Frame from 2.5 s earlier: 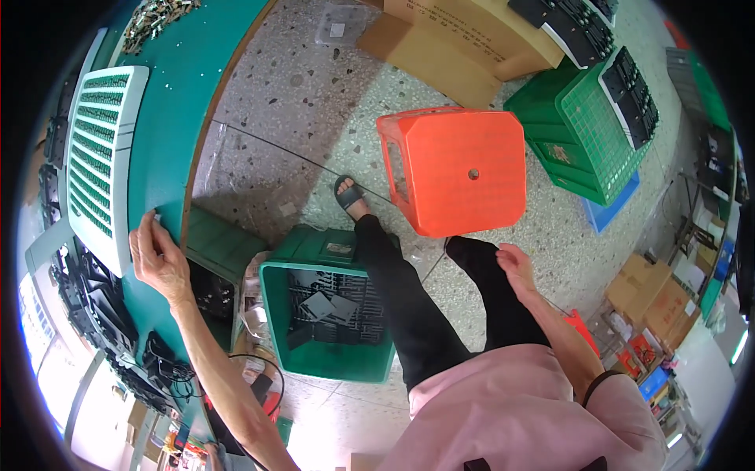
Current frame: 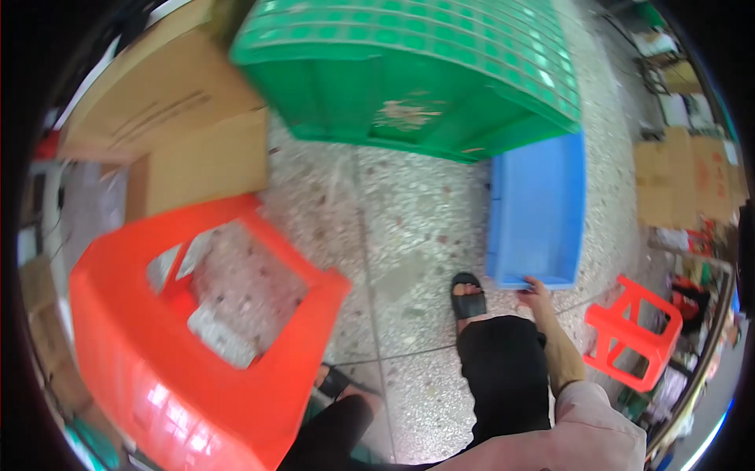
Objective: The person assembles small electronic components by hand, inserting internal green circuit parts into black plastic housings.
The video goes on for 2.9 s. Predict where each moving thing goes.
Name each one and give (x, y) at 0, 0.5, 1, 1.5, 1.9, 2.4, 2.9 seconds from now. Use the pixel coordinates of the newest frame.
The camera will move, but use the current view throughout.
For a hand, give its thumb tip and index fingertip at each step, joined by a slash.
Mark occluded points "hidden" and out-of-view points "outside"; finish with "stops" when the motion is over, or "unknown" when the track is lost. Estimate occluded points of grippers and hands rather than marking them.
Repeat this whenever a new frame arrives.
shallow light blue plastic tray: (537, 212) (637, 283) hidden hidden hidden hidden hidden
right hand: (528, 276)/(527, 276) (661, 379)/(655, 365) unknown

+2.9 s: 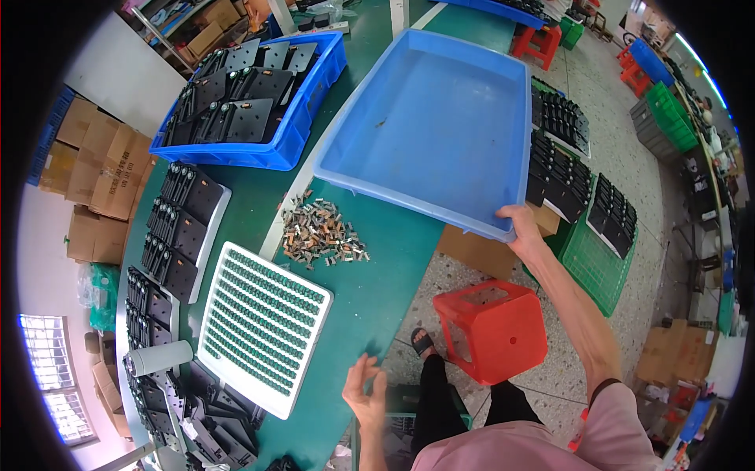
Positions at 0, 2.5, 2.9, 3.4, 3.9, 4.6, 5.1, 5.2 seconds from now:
shallow light blue plastic tray: (436, 130) (408, 155) stops
red plastic stool: (498, 333) (494, 328) (510, 324) (520, 314) hidden hidden hidden hidden
left hand: (383, 374)/(365, 355) (378, 364)/(372, 356) (393, 368)/(388, 359) (399, 371)/(391, 360) stops
right hand: (498, 213)/(494, 201) (487, 365)/(492, 344) (495, 369)/(498, 358) (459, 351)/(452, 346) (470, 335)/(463, 333) (487, 334)/(481, 331) (491, 324)/(486, 321) (489, 319)/(484, 316)

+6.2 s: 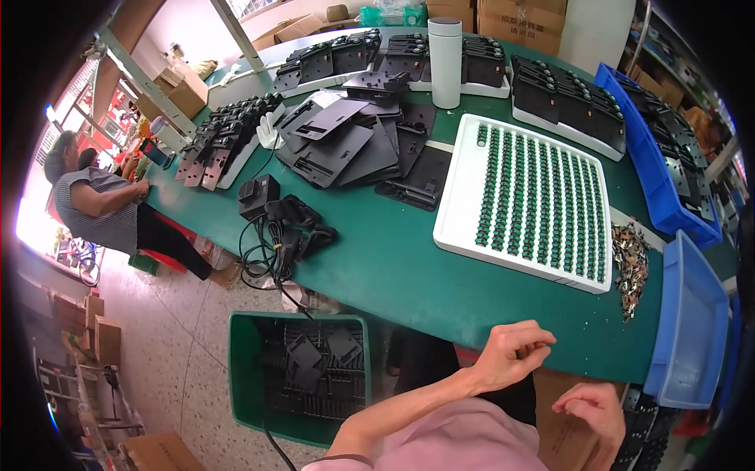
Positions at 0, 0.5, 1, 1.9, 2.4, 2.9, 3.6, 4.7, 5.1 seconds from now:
flat black plastic housing: (419, 179) (419, 179) (421, 176) (395, 198) (399, 235) (405, 258) (399, 261) (401, 258) (395, 262)
left hand: (543, 352)/(551, 343) (446, 241)/(450, 229) (406, 220)/(404, 211) (368, 219)/(339, 196) (365, 261)/(351, 238) (396, 294)/(387, 280) (398, 297)/(390, 283) (402, 294)/(393, 279) (398, 306)/(381, 287)
right hand: (569, 403)/(560, 403) (522, 258)/(515, 243) (423, 204)/(424, 193) (365, 235)/(375, 224) (379, 296)/(377, 278) (620, 186)/(620, 177) (631, 219)/(635, 220) (631, 236)/(626, 224) (628, 254)/(625, 247)

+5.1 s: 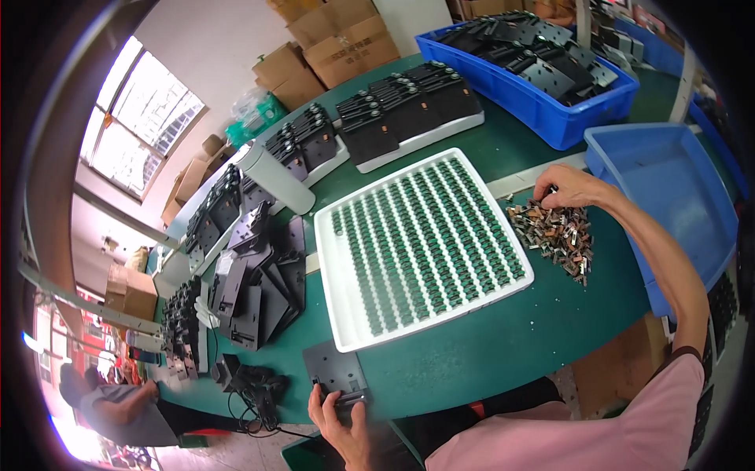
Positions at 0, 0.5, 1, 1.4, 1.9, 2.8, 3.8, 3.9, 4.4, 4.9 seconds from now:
flat black plastic housing: (336, 374) (339, 389) (339, 397) (365, 385) (400, 308) (433, 379) stops
left hand: (360, 404)/(339, 398) (370, 423)/(342, 416) (370, 430)/(343, 423) (398, 430)/(366, 410) (378, 381)/(335, 333) (407, 371)/(406, 346) (405, 365)/(383, 336) (406, 364)/(386, 337) (402, 366)/(396, 357) (398, 370)/(396, 364)
right hand: (546, 205)/(541, 199) (540, 211)/(531, 196) (500, 230)/(483, 214) (381, 360)/(373, 325) (426, 296)/(418, 283) (478, 385)/(477, 370) (493, 306)/(493, 292) (494, 304)/(494, 290) (351, 234)/(345, 225) (347, 221)/(350, 220)

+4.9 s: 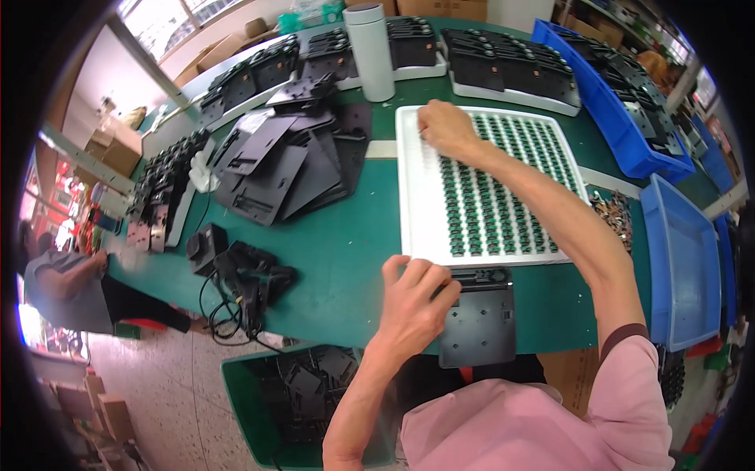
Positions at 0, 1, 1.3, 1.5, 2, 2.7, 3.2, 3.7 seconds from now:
flat black plastic housing: (478, 319) (484, 332) stops
right hand: (427, 128)/(428, 129) (507, 284)/(505, 274) (505, 288)/(506, 280) (502, 295)/(505, 281) (500, 299)/(507, 286) (504, 295)/(509, 281) (508, 302)/(506, 279) (504, 296)/(505, 286)

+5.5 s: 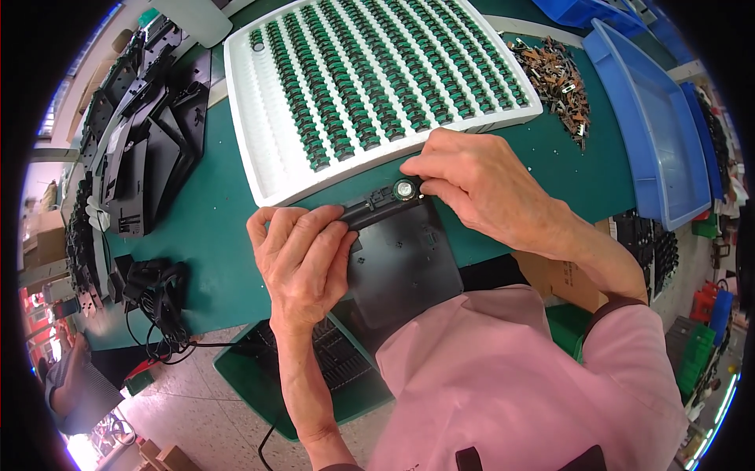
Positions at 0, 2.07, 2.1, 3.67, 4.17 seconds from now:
flat black plastic housing: (399, 259) (392, 244) (392, 244) hidden (398, 247)
small round green circuit part: (405, 190) (385, 184) (385, 185) hidden (401, 179)
small metal clip: hidden (537, 134) (537, 134) (417, 225) (421, 224)
right hand: (428, 185)/(414, 172) (540, 143)/(540, 127) (540, 144)/(540, 127) (436, 230)/(421, 222) (437, 238)/(430, 226)

